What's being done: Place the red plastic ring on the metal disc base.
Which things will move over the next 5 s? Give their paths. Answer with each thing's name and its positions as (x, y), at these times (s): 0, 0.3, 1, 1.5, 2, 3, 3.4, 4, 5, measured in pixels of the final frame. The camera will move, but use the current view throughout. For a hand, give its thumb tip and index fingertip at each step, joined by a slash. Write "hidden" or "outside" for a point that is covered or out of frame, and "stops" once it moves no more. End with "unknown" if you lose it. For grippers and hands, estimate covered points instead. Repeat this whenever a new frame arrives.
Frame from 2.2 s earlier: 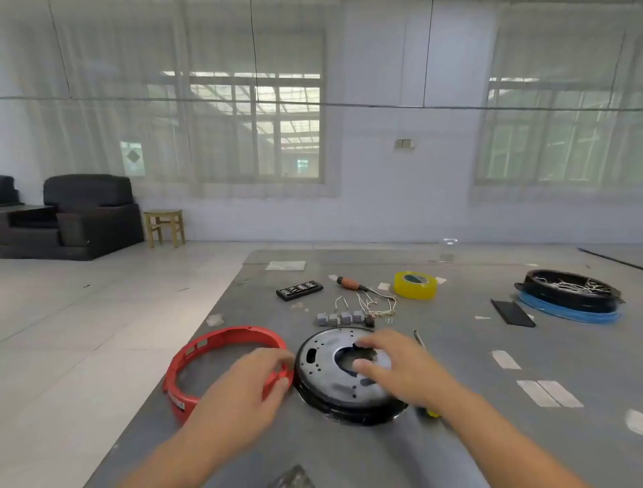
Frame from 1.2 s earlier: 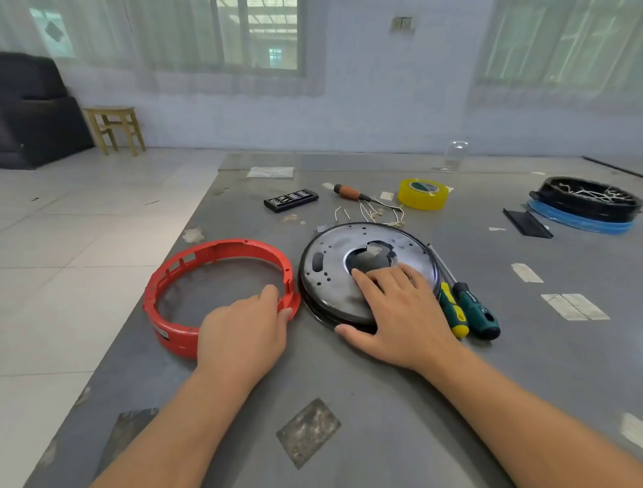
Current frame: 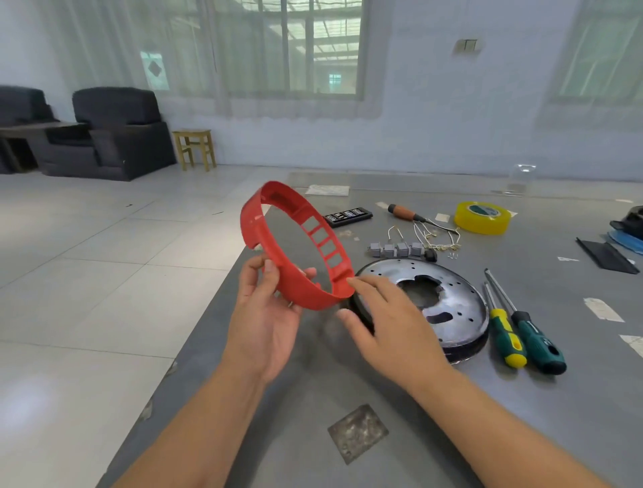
red plastic ring: (296, 244) (287, 255) (284, 291) (286, 289) (287, 289) (353, 333) stops
black-rimmed metal disc: (420, 304) (420, 304) (420, 304) (419, 303) (421, 289) (374, 274) (347, 266) (326, 225) (348, 240)
left hand: (276, 263)/(276, 262) (259, 263)/(260, 262) (241, 310)/(245, 278) (313, 304)/(313, 309) (310, 313)/(314, 316) (320, 311)/(336, 270) (279, 300)/(286, 259) (292, 270)/(298, 269) (302, 282)/(307, 270)
right hand: (343, 310)/(351, 283) (310, 306)/(321, 310) (304, 331)/(310, 316) (355, 323)/(376, 292) (370, 330)/(404, 293) (343, 339)/(368, 275) (369, 305)/(431, 230) (381, 296)/(408, 241) (391, 310)/(400, 291)

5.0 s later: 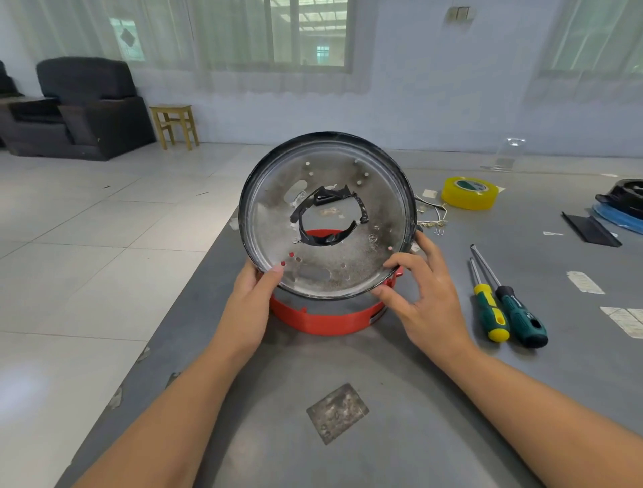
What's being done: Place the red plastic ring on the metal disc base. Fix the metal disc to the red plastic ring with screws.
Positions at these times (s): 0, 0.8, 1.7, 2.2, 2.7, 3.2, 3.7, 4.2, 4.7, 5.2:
red plastic ring: (328, 312) (328, 312) (328, 312) (358, 326) (345, 333) (343, 319) (344, 313) (346, 312) (352, 315) (358, 314)
black-rimmed metal disc: (328, 215) (345, 233) (356, 257) (347, 267) (343, 268) (329, 265) (328, 266) (330, 264) stops
left hand: (279, 261)/(285, 248) (306, 302)/(305, 290) (329, 311)/(326, 277) (331, 323)/(334, 308) (331, 325)/(327, 310) (339, 322)/(328, 305) (331, 318)/(328, 303) (334, 318)/(329, 303) (334, 317)/(322, 309) (339, 314)/(324, 306)
right hand: (374, 287)/(382, 267) (370, 303)/(385, 281) (399, 301)/(405, 281) (383, 330)/(391, 264) (375, 328)/(390, 268) (367, 316)/(374, 255) (371, 321)/(381, 246) (370, 319)/(392, 236) (369, 320)/(394, 233) (448, 236)/(445, 240)

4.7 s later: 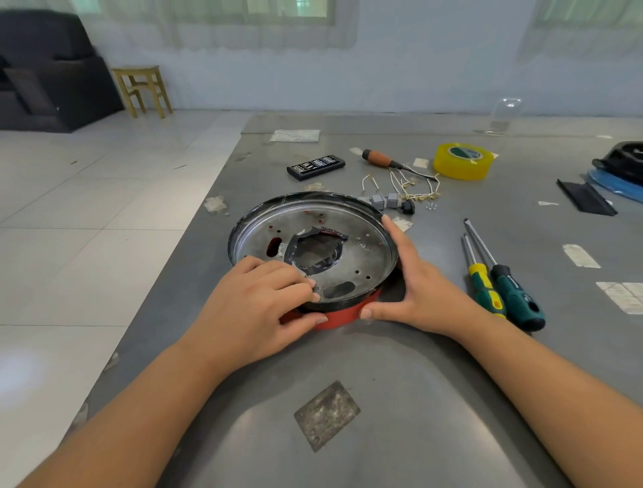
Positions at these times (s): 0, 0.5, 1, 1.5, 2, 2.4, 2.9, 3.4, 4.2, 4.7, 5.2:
black-rimmed metal disc: (313, 252) (314, 248) (313, 249) (313, 249) (313, 251) (307, 250) (309, 250) (315, 232) (314, 247) stops
left hand: (320, 312)/(307, 302) (326, 308)/(310, 298) (325, 304)/(311, 298) (325, 303)/(309, 299) (326, 307)/(310, 296) (317, 303)/(314, 294) (314, 303)/(312, 298) (313, 296)/(308, 296) (310, 296)/(315, 284) (315, 302)/(316, 292) (318, 311)/(318, 297)
right hand: (358, 313)/(384, 214) (442, 213)/(438, 217) (438, 206)/(439, 204) (444, 203)/(442, 207) (376, 217)/(381, 210) (331, 261)/(329, 259) (335, 281)/(329, 278) (329, 287)/(324, 284) (325, 289)/(321, 287) (329, 291)/(327, 290) (332, 292)/(329, 292)

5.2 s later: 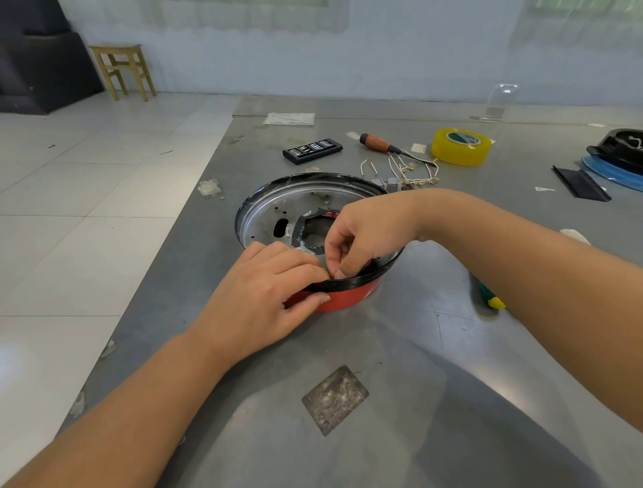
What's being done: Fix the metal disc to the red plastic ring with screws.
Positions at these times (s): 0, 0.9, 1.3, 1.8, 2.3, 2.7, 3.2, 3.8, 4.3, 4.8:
red plastic ring: (342, 298) (345, 296) (342, 297) (343, 298) (352, 330) (355, 351) (346, 352) stops
black-rimmed metal disc: (320, 231) (318, 229) (323, 230) (323, 231) (331, 254) (330, 269) stops
small silver screw: hidden (339, 269) hidden hidden hidden hidden (342, 318) (342, 325) (349, 326) (351, 332)
left hand: (324, 295)/(323, 281) (336, 297)/(337, 236) (335, 304)/(330, 241) (336, 303)/(327, 247) (340, 332)/(334, 266) (346, 360)/(332, 285) (348, 365)/(326, 296) (324, 344)/(309, 326) (326, 349)/(315, 331) (328, 349)/(315, 331)
right hand: (337, 275)/(334, 275) (340, 265)/(339, 265) (347, 243)/(345, 243) (346, 243)/(344, 243) (355, 270)/(353, 273) (355, 289)/(353, 291) (344, 311)/(338, 310) (341, 318)/(335, 317) (347, 322)/(341, 320) (347, 327)/(343, 326)

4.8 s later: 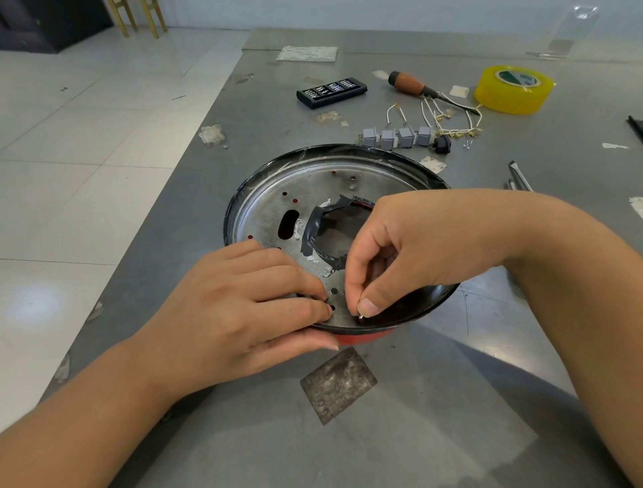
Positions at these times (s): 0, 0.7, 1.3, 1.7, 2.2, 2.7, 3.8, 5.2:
red plastic ring: (352, 339) (354, 338) (353, 338) (354, 338) (355, 338) (355, 337) (355, 337) (375, 331)
left hand: (332, 332)/(319, 309) (331, 331)/(322, 310) (331, 331)/(319, 310) (333, 330)/(321, 309) (334, 333)/(322, 309) (335, 331)/(320, 308) (345, 339)/(328, 302) (358, 331)/(340, 316)
right hand: (356, 309)/(351, 309) (351, 316)/(350, 313) (351, 318)/(350, 311) (348, 316)/(351, 309) (357, 316)/(352, 310) (348, 316)/(354, 306) (340, 274)/(358, 279) (338, 249)/(356, 258)

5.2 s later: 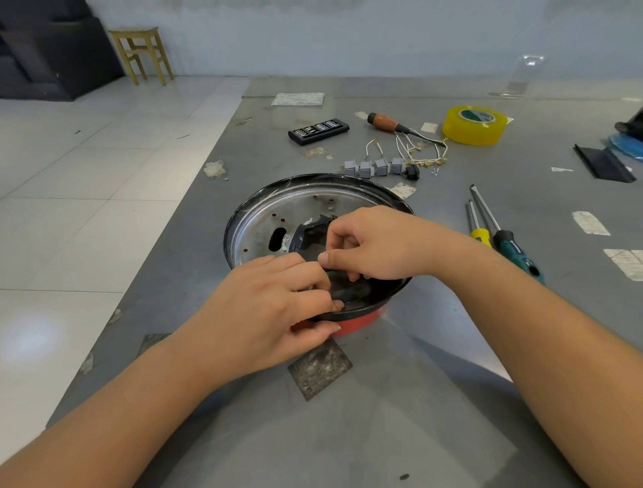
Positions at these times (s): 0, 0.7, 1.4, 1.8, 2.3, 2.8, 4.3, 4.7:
red plastic ring: (350, 323) (347, 289) (345, 281) (352, 281) (352, 281) (334, 286) (342, 280) (343, 279)
black-rimmed metal disc: (320, 247) (316, 224) (315, 218) stops
yellow and green screwdriver: (480, 235) (466, 226) (454, 219) (439, 210) (411, 217) (380, 224) (358, 155) (355, 154)
left hand: (334, 321)/(320, 310) (335, 289)/(320, 279) (328, 283)/(323, 267) (341, 273)/(333, 268) (340, 272)/(332, 264) (317, 220)/(320, 216) (333, 281)/(320, 269) (332, 280)/(322, 271)
right hand: (317, 256)/(333, 263) (468, 239)/(476, 234) (456, 228)/(450, 209) (443, 222)/(431, 191) (423, 233)/(407, 199) (409, 227)/(375, 208) (346, 150)/(372, 87) (342, 151)/(369, 85)

